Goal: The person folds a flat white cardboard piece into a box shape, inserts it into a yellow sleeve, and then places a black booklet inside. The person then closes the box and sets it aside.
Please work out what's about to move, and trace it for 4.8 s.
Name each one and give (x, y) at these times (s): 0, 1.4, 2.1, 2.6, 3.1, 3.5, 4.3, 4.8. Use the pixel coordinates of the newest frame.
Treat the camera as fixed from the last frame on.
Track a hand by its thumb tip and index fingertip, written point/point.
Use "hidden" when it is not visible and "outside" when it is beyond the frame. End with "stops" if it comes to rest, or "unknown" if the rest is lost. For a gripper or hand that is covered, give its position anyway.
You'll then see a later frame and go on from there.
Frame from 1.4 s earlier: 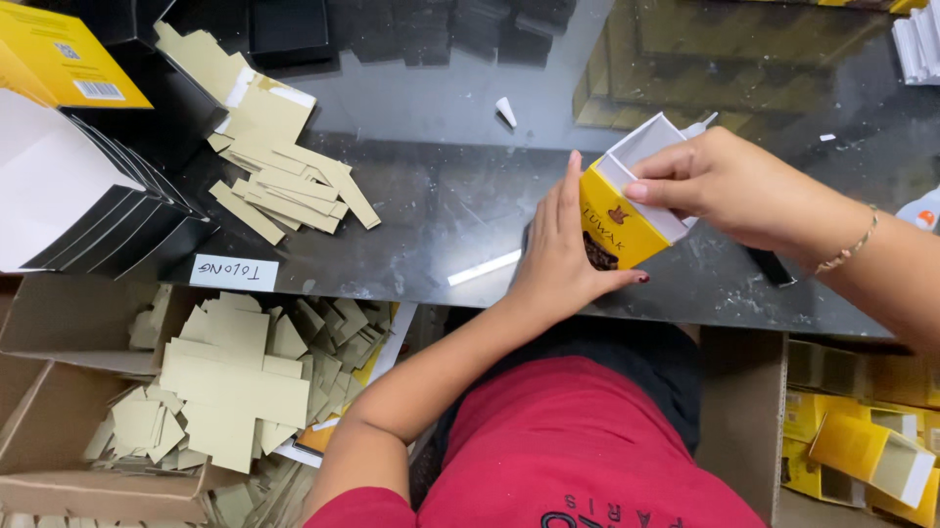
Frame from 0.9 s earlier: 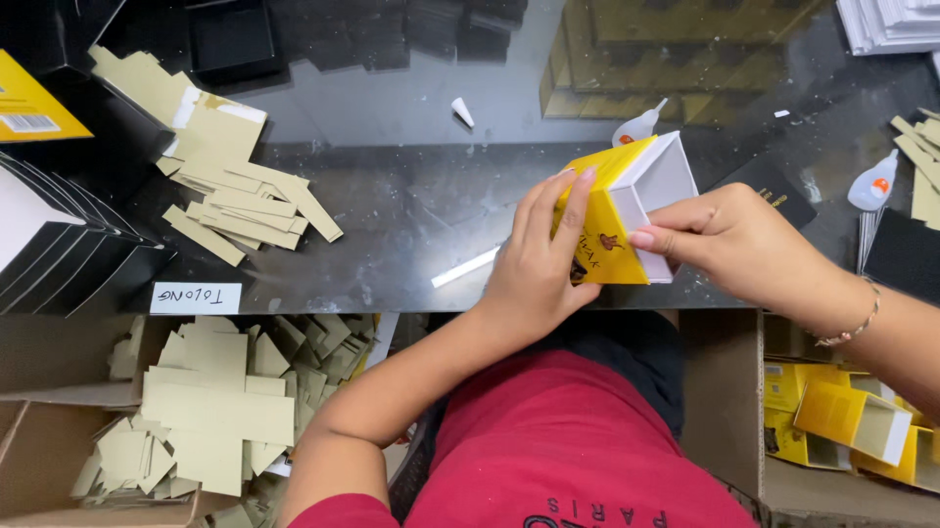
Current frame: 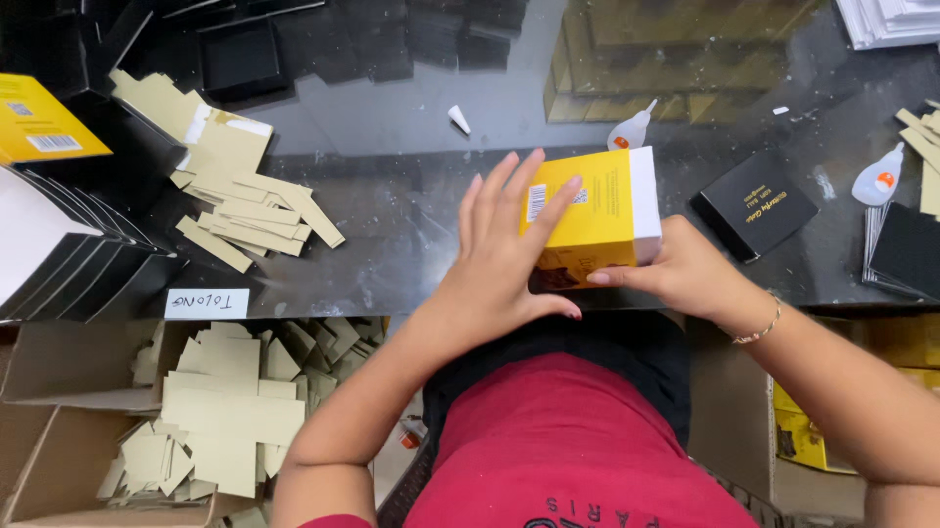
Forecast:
yellow coffee box with white liner: (587, 217) (554, 218) (563, 174) (530, 160) (520, 157) stops
black lid with gold lettering: (755, 205) (628, 222) (628, 249) (612, 182) (772, 157) (735, 179) stops
black lid with gold lettering: (242, 60) (242, 60) (242, 60) (242, 60) (228, 43) (319, 1) (574, 208) (552, 193)
left hand: (587, 317)/(575, 185) (559, 307)/(562, 213) (580, 301)/(600, 213) (543, 261)/(539, 137) (317, 79)/(282, 46) (298, 26)/(298, 32) (560, 294)/(547, 291) (474, 271)/(476, 265)
right hand: (598, 284)/(582, 242) (649, 304)/(636, 190) (642, 304)/(642, 224) (614, 250)/(610, 172) (736, 203)/(789, 131) (738, 184)/(757, 130) (617, 241)/(530, 76) outside

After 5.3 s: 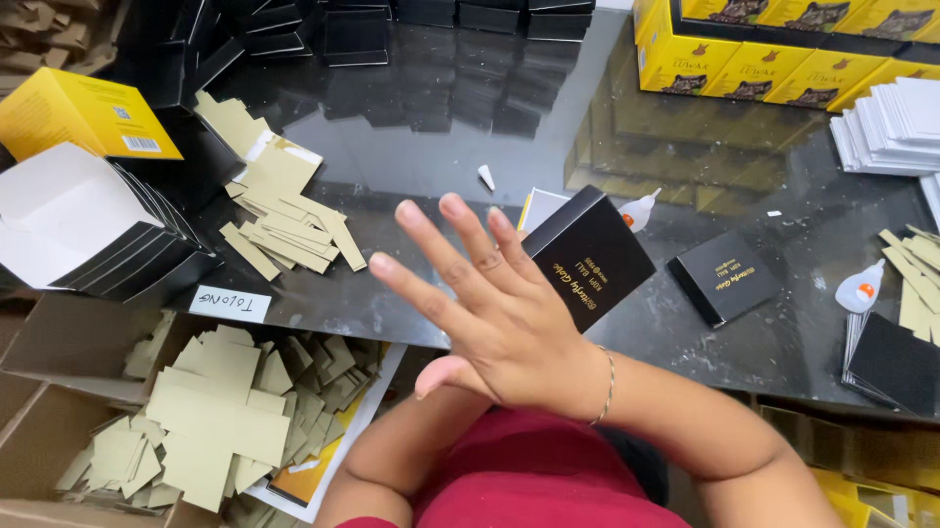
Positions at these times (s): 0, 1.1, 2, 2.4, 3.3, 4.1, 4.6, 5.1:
yellow coffee box with white liner: (540, 210) (558, 247) (551, 286) (554, 286) (540, 265) (543, 222) (544, 265) (548, 292)
black lid with gold lettering: (587, 261) (643, 256) (625, 296) (618, 299) (538, 321) (546, 282) (559, 200) (550, 228)
left hand: (492, 281)/(528, 276) (532, 311)/(532, 179) (576, 345)/(583, 286) (589, 346)/(588, 280) (516, 347)/(522, 226) (519, 221)/(535, 209) (532, 258)/(499, 197) (551, 293)/(528, 240)
right hand: (421, 401)/(379, 261) (626, 287)/(652, 192) (625, 356)/(636, 251) (603, 364)/(628, 257) (572, 358)/(577, 232) (597, 247)/(569, 206) (636, 186)/(596, 169) (553, 290)/(582, 231)

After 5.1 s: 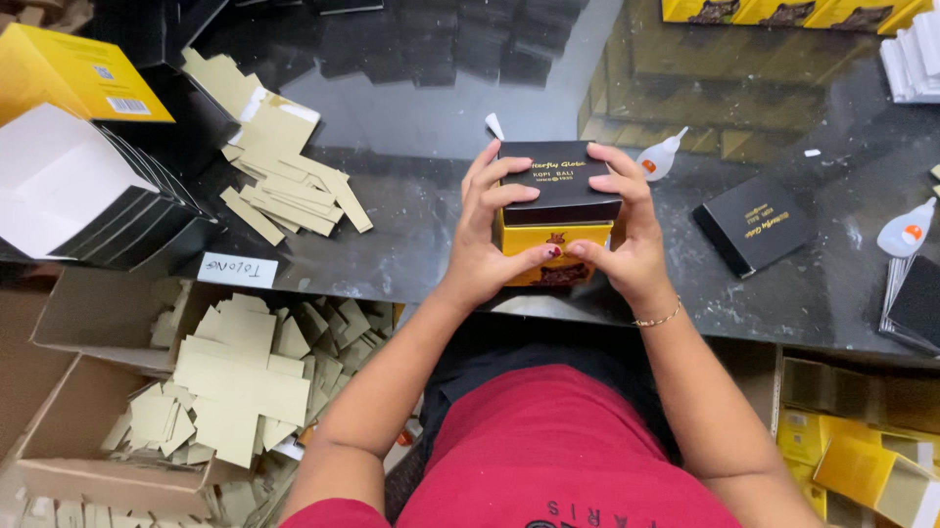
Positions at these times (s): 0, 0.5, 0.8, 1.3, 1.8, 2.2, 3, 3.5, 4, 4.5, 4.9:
yellow coffee box with white liner: (558, 249) (554, 267) (552, 268) (575, 216) (567, 243) (561, 262) (565, 210) (576, 215) (520, 225) (533, 227) (560, 230)
black lid with gold lettering: (558, 179) (559, 212) (557, 208) (588, 284) (589, 304) (581, 306) (552, 267) (571, 274) (577, 230) (601, 178) (612, 222)
left hand: (561, 251)/(535, 195) (543, 275)/(538, 245) (544, 254)/(529, 193) (558, 314)/(525, 176) (569, 357)/(535, 196) (580, 330)/(534, 208) (543, 287)/(558, 195) (558, 290)/(572, 218) (522, 310)/(533, 160) (577, 270)/(524, 168) (588, 288)/(580, 197)
right hand: (563, 247)/(594, 183) (620, 262)/(601, 228) (607, 238)/(616, 180) (611, 319)/(657, 225) (584, 318)/(590, 264) (580, 342)/(535, 216) (591, 303)/(567, 195) (585, 285)/(587, 226) (621, 178)/(589, 168) (500, 240)/(509, 145) (637, 267)/(627, 181)

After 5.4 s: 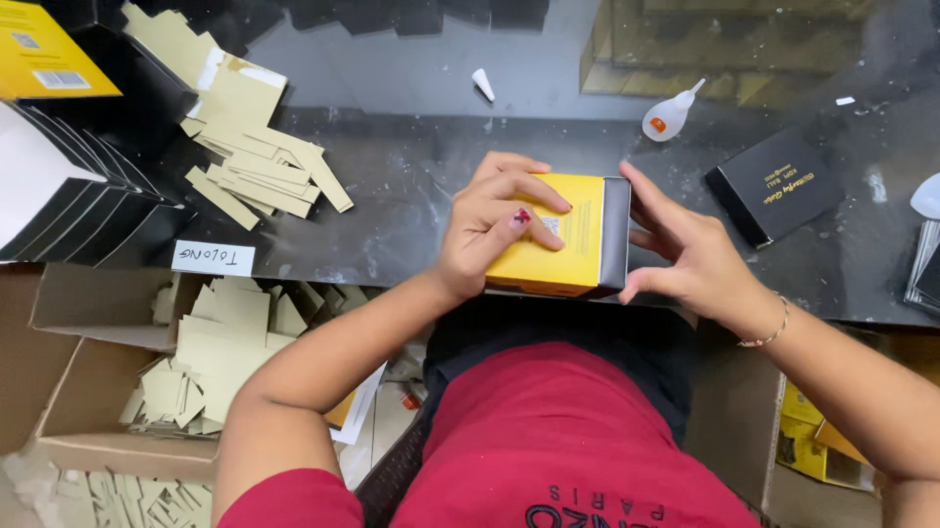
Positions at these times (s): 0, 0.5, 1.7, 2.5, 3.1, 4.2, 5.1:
yellow coffee box with white liner: (551, 232) (558, 218) (568, 196) (577, 197) (555, 215) (551, 197) (551, 204)
black lid with gold lettering: (614, 235) (630, 217) (578, 260) (593, 262) (629, 225) (566, 263) (548, 271)
left hand: (522, 216)/(558, 244) (518, 166)/(565, 208) (554, 279)/(553, 177) (578, 283)/(566, 211) (567, 264)/(548, 154) (534, 99)/(548, 76) (538, 293)/(555, 228)
right hand: (623, 290)/(634, 177) (641, 267)/(651, 147) (585, 276)/(580, 178) (614, 282)/(602, 173) (678, 176)/(636, 188) (580, 267)/(606, 218) (581, 296)/(584, 197)

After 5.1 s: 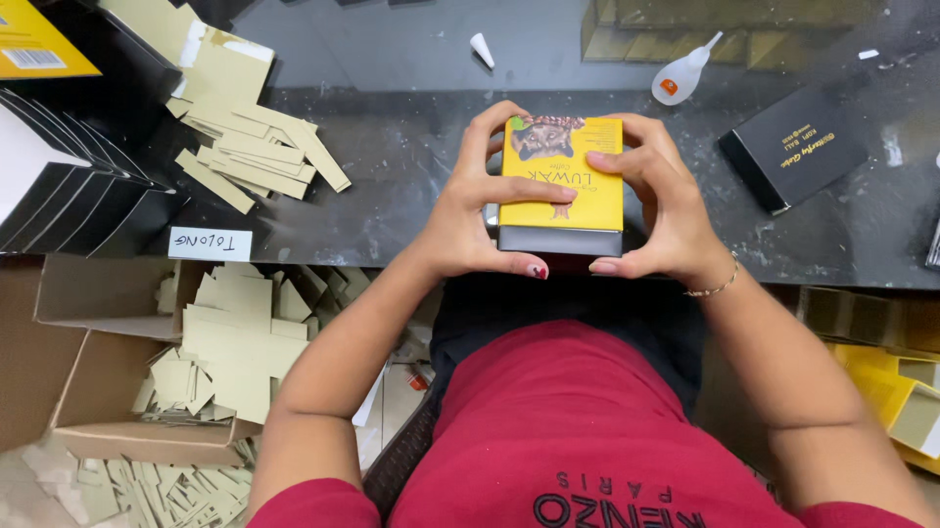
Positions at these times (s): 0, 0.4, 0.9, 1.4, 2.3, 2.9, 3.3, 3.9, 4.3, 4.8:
yellow coffee box with white liner: (561, 173) (552, 82) (515, 179) (537, 207) (588, 210) (569, 217) (582, 231) (596, 256) (604, 261) (584, 236)
black lid with gold lettering: (560, 243) (548, 151) (529, 102) (587, 142) (594, 134) (611, 165) (622, 169) (627, 187) (621, 189) (608, 159)
left hand: (551, 266)/(566, 198) (503, 71)/(537, 71) (494, 150)/(483, 133) (517, 194)/(479, 96) (565, 209)/(531, 105) (606, 253)/(551, 106) (582, 276)/(566, 119) (562, 342)/(588, 156) (585, 347)/(594, 209) (564, 318)/(581, 152)
right hand: (594, 268)/(595, 164) (608, 100)/(584, 71) (543, 183)/(526, 112) (591, 212)/(665, 146) (620, 207)/(667, 101) (637, 249)/(658, 164) (648, 227)/(645, 167) (607, 382)/(667, 193) (609, 340)/(656, 222) (586, 311)/(674, 168)

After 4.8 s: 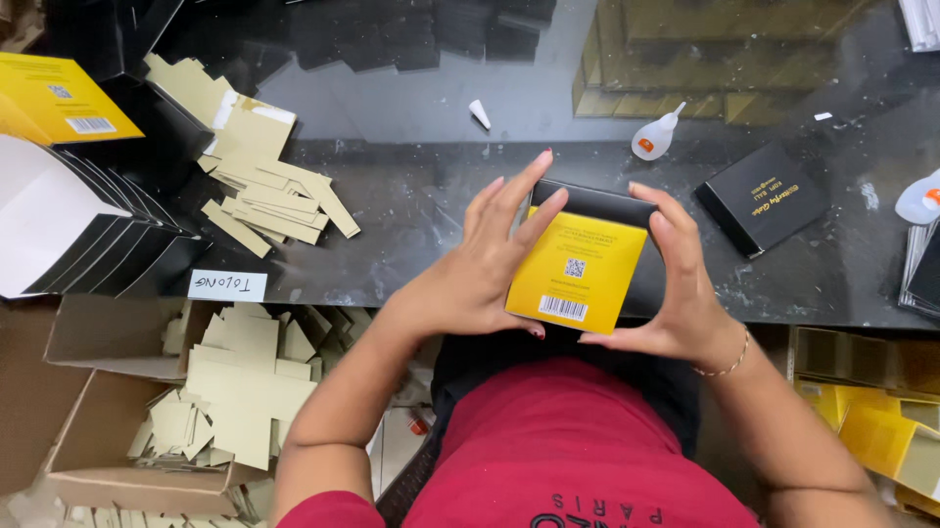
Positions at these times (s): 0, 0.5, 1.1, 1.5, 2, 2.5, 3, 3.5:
yellow coffee box with white liner: (576, 270) (588, 274) (582, 272) (583, 269) (543, 236) (565, 235) (562, 231) outside
black lid with gold lettering: (595, 202) (583, 203) (573, 202) (590, 181) (578, 179) (566, 174) (565, 174) outside
left hand: (560, 347)/(570, 196) (564, 366)/(574, 212) (566, 340)/(581, 196) (583, 299)/(609, 250) (561, 284)/(487, 161) (545, 234)/(518, 130) (562, 251)/(521, 134) (643, 13)/outside
right hand: (581, 341)/(653, 210) (582, 352)/(595, 207) (588, 339)/(583, 192) (576, 312)/(597, 230) (657, 204)/(666, 155) (653, 203)/(629, 180) (622, 201)/(620, 154) (595, 267)/(598, 265)

